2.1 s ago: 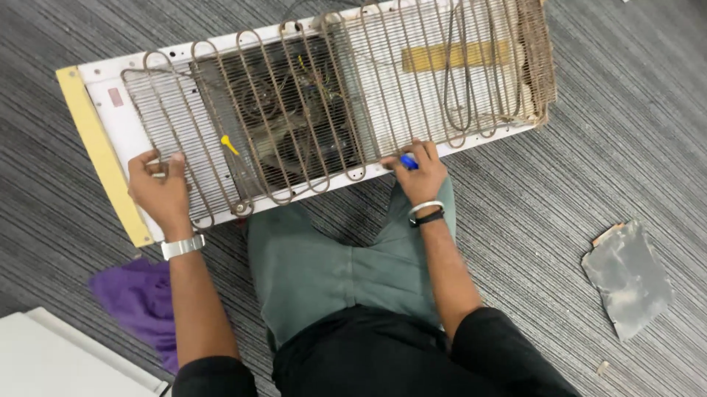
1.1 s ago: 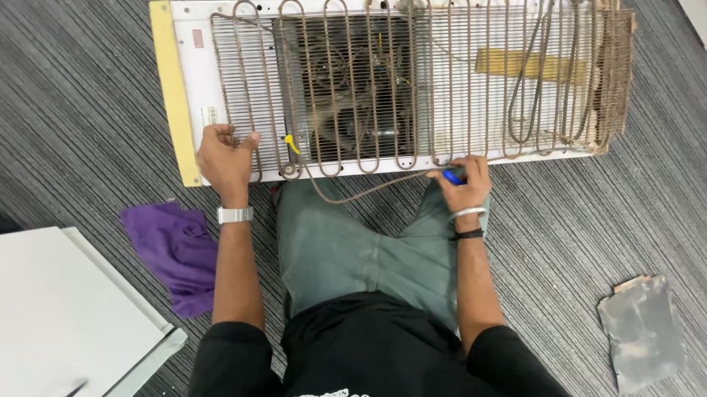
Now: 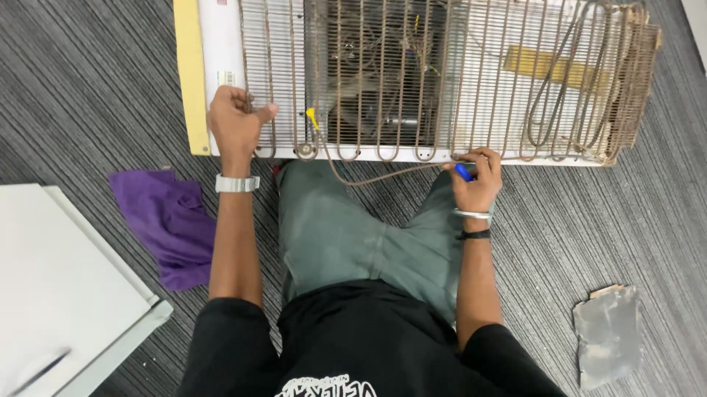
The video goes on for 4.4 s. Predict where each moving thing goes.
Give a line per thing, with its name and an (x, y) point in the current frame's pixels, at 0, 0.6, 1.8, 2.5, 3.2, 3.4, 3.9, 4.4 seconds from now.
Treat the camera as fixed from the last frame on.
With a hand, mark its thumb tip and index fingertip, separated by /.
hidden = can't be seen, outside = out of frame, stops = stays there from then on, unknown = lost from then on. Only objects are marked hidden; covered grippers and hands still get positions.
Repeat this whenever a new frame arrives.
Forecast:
blue-handled screwdriver: (463, 172) (405, 174) (315, 175) (413, 108) (412, 103) (411, 101) (417, 62) (430, 33)
rusty wire condenser grille: (442, 73) (438, 71) (427, 75) (437, 66) (435, 61) (434, 57) outside outside
left hand: (275, 105)/(248, 101) (278, 103)/(249, 102) (282, 105)/(253, 104) (283, 103)/(254, 100) (313, 82)/(267, 34) (336, 57)/(302, 14) (330, 15)/outside (331, 41)/(310, 6)
right hand: (445, 163)/(462, 157) (390, 166)/(392, 147) (316, 154)/(309, 142) (400, 92)/(404, 91) (401, 89)/(406, 87) (402, 85)/(407, 83) (410, 38)/(410, 33) (414, 19)/(415, 12)

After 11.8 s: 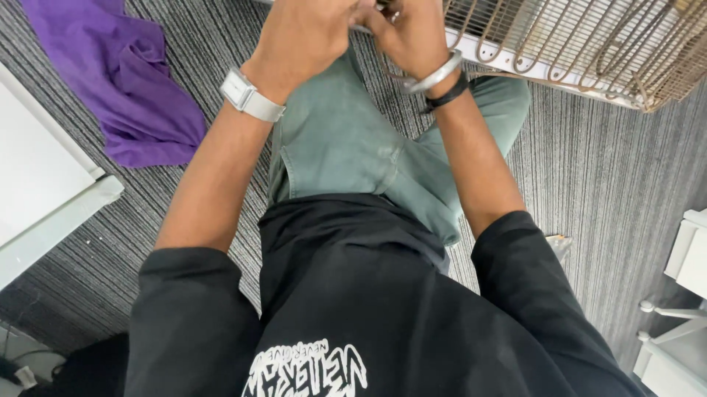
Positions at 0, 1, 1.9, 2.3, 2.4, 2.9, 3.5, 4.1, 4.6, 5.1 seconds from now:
blue-handled screwdriver: hidden (370, 3) (384, 61) (378, 41) (376, 39) (385, 9) outside (355, 34) (340, 41) (336, 52)
left hand: (349, 11)/(365, 7) (378, 32)/(367, 7) (354, 57)/(350, 29) (370, 45)/(374, 16) (370, 47)/(373, 13) (386, 19)/outside outside outside (328, 45)/(321, 28) (334, 40)/(319, 6)
right hand: (358, 15)/(379, 10) (362, 19)/(369, 7) (386, 75)/(400, 64) (367, 44)/(401, 59) (361, 60)/(386, 34) (370, 11)/(408, 8) outside/(575, 1) (356, 45)/(367, 35) (365, 59)/(363, 24) (360, 67)/(356, 26)

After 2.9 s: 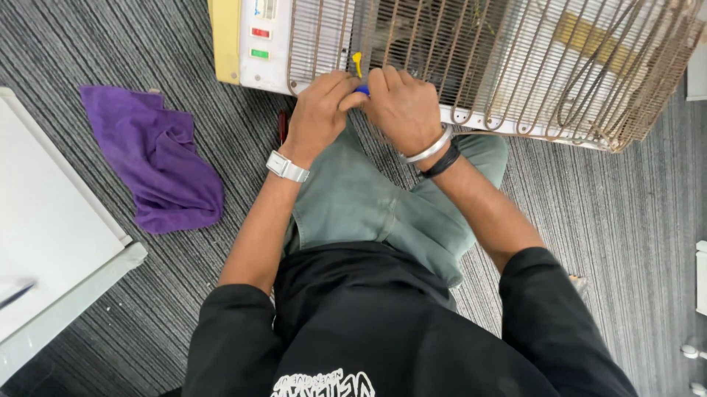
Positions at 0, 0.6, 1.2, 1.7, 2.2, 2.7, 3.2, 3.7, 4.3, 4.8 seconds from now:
blue-handled screwdriver: (362, 90) (516, 47) (343, 109) (332, 115) (329, 123) (330, 126) (333, 120) (330, 121) (325, 118) (324, 118)
round metal washer: (342, 93) (342, 93) (342, 93) (342, 93) (342, 93) (331, 100) (331, 96) (330, 104) (327, 92) (324, 93)
left hand: (364, 97)/(355, 82) (158, 34)/(171, 28) (197, 69)/(200, 64) (323, 119)/(316, 108) (327, 116)/(313, 93) (321, 112)/(317, 94) (329, 101)/(325, 93) (330, 100)/(325, 105) (306, 113)/(301, 107) (322, 105)/(319, 80)
right hand: (352, 93)/(379, 88) (512, 57)/(495, 73) (344, 116)/(351, 109) (352, 126)/(348, 102) (348, 132)/(343, 104) (349, 133)/(342, 106) (352, 125)/(344, 101) (350, 125)/(343, 103) (346, 125)/(340, 97) (345, 124)/(336, 98)

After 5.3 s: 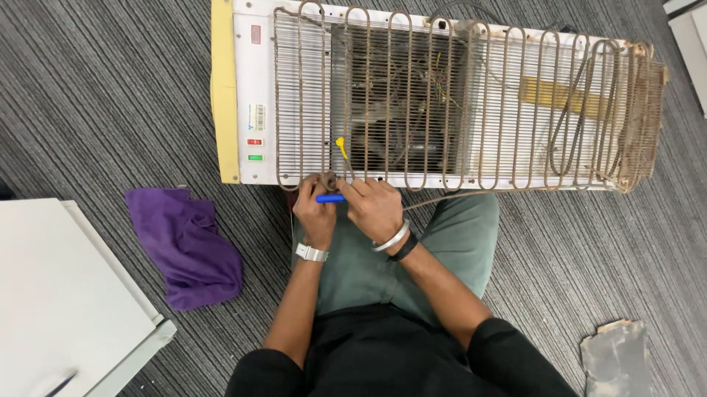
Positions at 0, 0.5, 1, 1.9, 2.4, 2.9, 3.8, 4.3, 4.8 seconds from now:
blue-handled screwdriver: (331, 198) (332, 200) (331, 192) (475, 223) (476, 228) (502, 211) (469, 173) (454, 175) (458, 166)
small metal screw: hidden hidden (318, 215) (456, 231) (455, 234) hidden hidden hidden hidden
left hand: (329, 187)/(326, 174) (319, 200)/(320, 187) (316, 221)/(313, 217) (443, 215)/(454, 188) (445, 231)/(473, 203) (451, 190)/(446, 163) (446, 154)/(447, 115) stops
right hand: (351, 198)/(340, 182) (351, 199)/(338, 182) (350, 195)/(340, 178) (463, 224)/(455, 196) (443, 241)/(451, 214) (472, 212)/(474, 205) (453, 182)/(451, 178) (444, 177)/(451, 174) (445, 174)/(455, 169)

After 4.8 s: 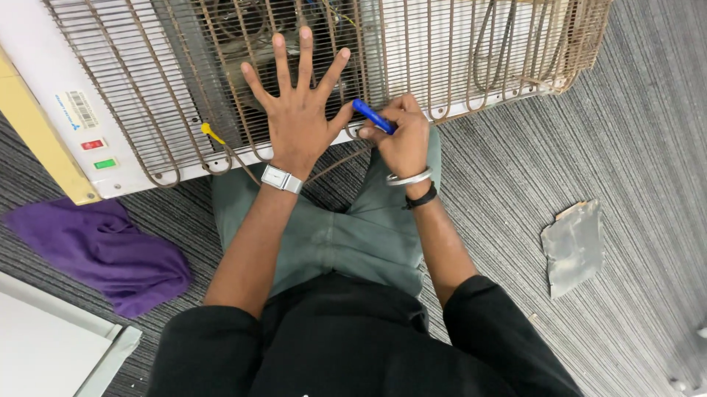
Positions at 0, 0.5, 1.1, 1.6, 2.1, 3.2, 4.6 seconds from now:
blue-handled screwdriver: (376, 118) (368, 140) (368, 134) (375, 123) (428, 106) (375, 128) (367, 141)
left hand: (357, 104)/(344, 54) (356, 105)/(341, 56) (357, 106)/(341, 56) (354, 102)/(344, 57) (360, 108)/(366, 72) (362, 109)/(368, 69) (366, 147)/(371, 131)
right hand: (362, 133)/(373, 123) (373, 144)/(366, 128) (376, 136)/(370, 125) (366, 133)/(375, 124) (420, 109)/(405, 112) (357, 126)/(372, 128) (373, 143)/(388, 125)

